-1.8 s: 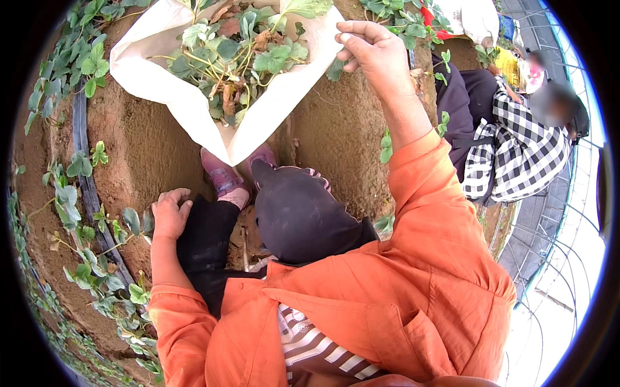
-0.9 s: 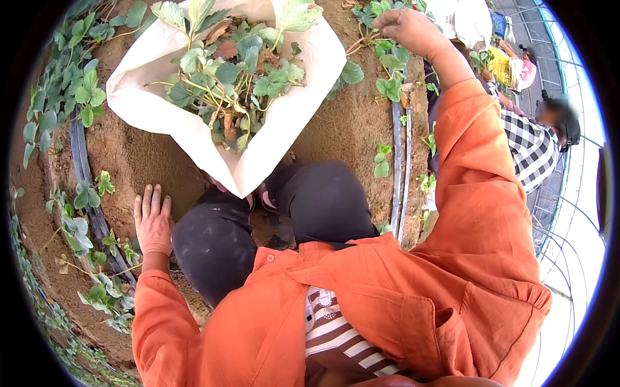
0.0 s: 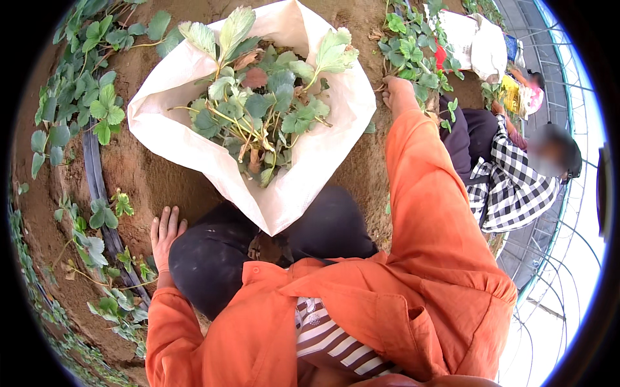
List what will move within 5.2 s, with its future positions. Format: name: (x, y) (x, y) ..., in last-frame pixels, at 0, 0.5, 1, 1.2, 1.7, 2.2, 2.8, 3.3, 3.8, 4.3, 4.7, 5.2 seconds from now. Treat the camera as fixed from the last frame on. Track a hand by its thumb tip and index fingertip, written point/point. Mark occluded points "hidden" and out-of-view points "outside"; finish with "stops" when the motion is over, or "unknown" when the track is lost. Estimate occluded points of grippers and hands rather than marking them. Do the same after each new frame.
bunch of green and withered strawberry leaves: (386, 87) (385, 103) (397, 108) (403, 96) (407, 85) (408, 82) (407, 83) (411, 88) (423, 101) (250, 94) (232, 99) (232, 99)
right hand: (382, 76)/(385, 83) (394, 90)/(394, 92) (400, 100)/(400, 101) (406, 87)/(402, 89) (408, 75)/(404, 76) (405, 69)/(402, 71) (398, 70)/(397, 71) (406, 80)/(405, 77) (421, 97)/(422, 95) (254, 106)/(262, 92) (410, 77)/(408, 72) (389, 65)/(389, 67)

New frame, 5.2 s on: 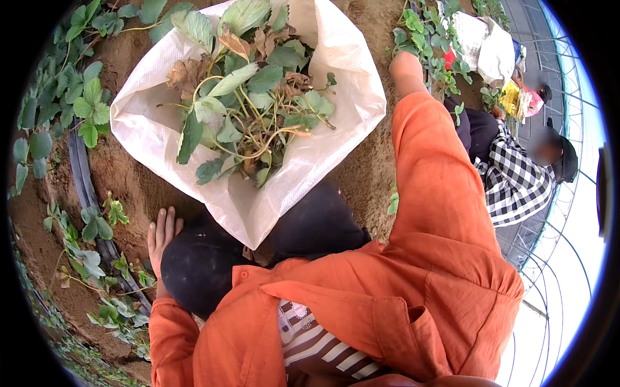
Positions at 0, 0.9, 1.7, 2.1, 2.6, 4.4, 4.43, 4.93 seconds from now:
white woven sack: (248, 111) (248, 111) (248, 111) (248, 111) (248, 111) (297, 92) (297, 97) (290, 95)
small strawberry leaf sprig: (402, 41) (414, 84) (414, 78) (448, 103) (270, 48) hidden hidden hidden
left hand: (182, 237)/(178, 219) (182, 237)/(177, 219) (183, 238)/(177, 219) (183, 236)/(178, 219) (185, 229)/(182, 217) (201, 309)/(196, 304) (201, 308)/(196, 304) (210, 300)/(199, 293)
right hand: (397, 62)/(396, 63) (409, 83)/(409, 77) (407, 71)/(406, 71) (433, 90)/(431, 88) (324, 110)/(323, 81) (277, 103)/(288, 88) (269, 121)/(280, 105) (274, 122)/(271, 111)

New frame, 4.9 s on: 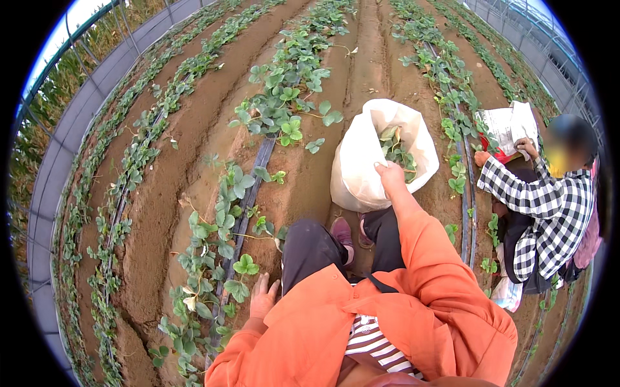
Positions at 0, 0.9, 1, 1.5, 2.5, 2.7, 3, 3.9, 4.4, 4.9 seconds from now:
white woven sack: (383, 156) (379, 146) (379, 144) (382, 137) (380, 118) (381, 115) (380, 118) (380, 109) (376, 83) (376, 83)
left hand: (279, 296)/(277, 281) (285, 274)/(288, 266) (291, 277)/(292, 266) (287, 278)/(289, 263) (290, 285)/(289, 278) (287, 284)/(289, 274) (295, 273)/(292, 261) (285, 213)/(269, 208) (286, 208)/(271, 203) (288, 222)/(271, 210)
right hand: (374, 162)/(374, 163) (370, 152)/(377, 155) (370, 149)/(380, 153) (386, 130)/(392, 131) (376, 102)/(378, 103) (374, 104)/(377, 105) (377, 107)/(379, 110) (368, 103)/(370, 106) unknown

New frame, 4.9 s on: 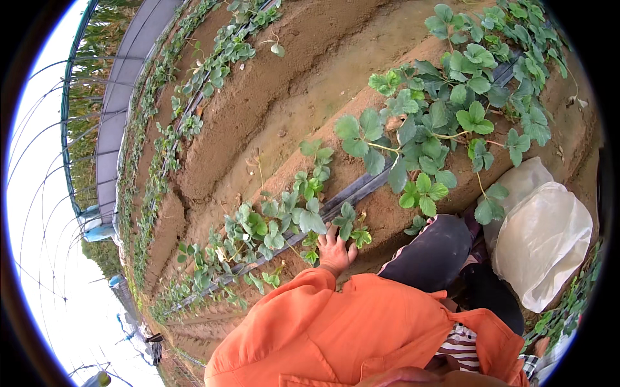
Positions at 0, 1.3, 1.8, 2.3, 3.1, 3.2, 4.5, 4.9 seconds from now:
dark green strawberry leaf cluster: hidden hidden hidden hidden (420, 151) (420, 151) (401, 149) (368, 151)
left hand: (353, 246)/(346, 225) (361, 232)/(352, 216) (343, 231)/(334, 221) (350, 227)/(338, 219) (421, 205)/(418, 196) (419, 203)/(416, 194) (400, 167)/(386, 154) (375, 174)/(364, 179)

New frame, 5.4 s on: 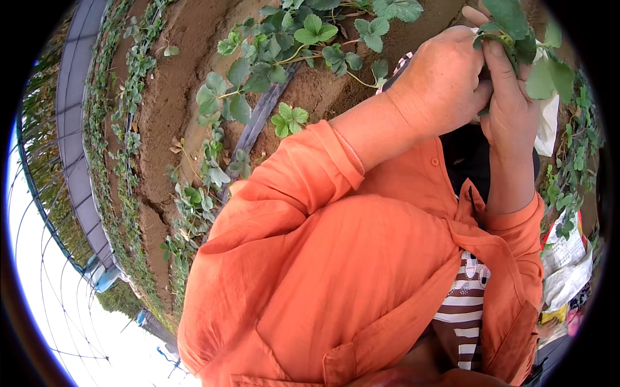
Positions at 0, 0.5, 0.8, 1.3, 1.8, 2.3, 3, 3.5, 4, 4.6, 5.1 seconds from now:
white woven sack: (544, 121) (544, 121) (502, 81) (501, 84) (502, 84) (509, 84) (508, 80) stops
dark green strawberry leaf cluster: (523, 48) (521, 98) stops
strawberry stems with pale leaves and dry tip: hidden hidden hidden hidden hidden (271, 56) (272, 45) (279, 32) (275, 36) (296, 20) (285, 35)
left hand: (476, 74)/(480, 50) (291, 111)/(294, 107) (296, 110)/(302, 103) (294, 112)/(300, 108) (299, 70)/(292, 72) (324, 67)/(329, 62) (311, 57)/(312, 54) (317, 50)/(318, 47) (317, 53)/(317, 49) (328, 47)/(328, 48) (317, 52)/(312, 49)
right hand: (501, 56)/(490, 38) (545, 103)/(546, 94) (501, 113)/(498, 103) (497, 107)/(494, 101) (496, 108)/(492, 102) (492, 109)/(488, 105) (486, 110)/(481, 105) stops

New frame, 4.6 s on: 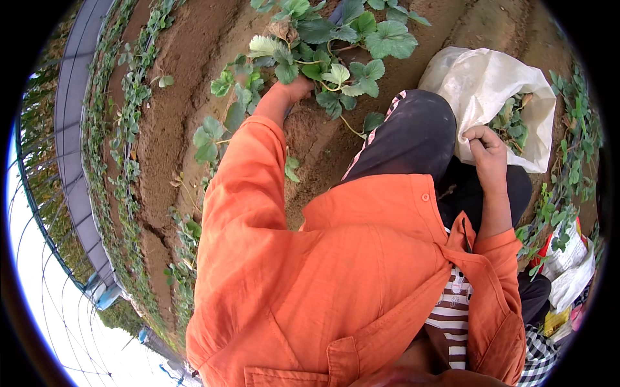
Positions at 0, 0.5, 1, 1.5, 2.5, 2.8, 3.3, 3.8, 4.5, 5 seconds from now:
white woven sack: (492, 104) (492, 106) (495, 108) (497, 97) (485, 86) stops
strawberry stems with pale leaves and dry tip: (281, 56) (271, 74) (232, 76) (538, 117) hidden hidden hidden hidden hidden hidden
thin strawberry runner with small leaves: (364, 134) (364, 134) hidden hidden (367, 131) (367, 132) (379, 106) (364, 119) (359, 114) (367, 109)
left hand: (315, 83)/(315, 83) (304, 90)/(299, 86) (257, 88)/(256, 76) (508, 121)/(513, 100) (335, 127)/(333, 114) (336, 128)/(332, 114) (337, 126)/(329, 108) (337, 129)/(338, 110) stops
right hand: (472, 140)/(466, 138) (473, 142)/(467, 139) (472, 140)/(466, 137) (548, 163)/(550, 155) (349, 94)/(350, 92) (347, 96)/(348, 95) (358, 73)/(362, 71) (336, 82)/(340, 79) (329, 87)/(327, 81) (326, 81)/(332, 74)

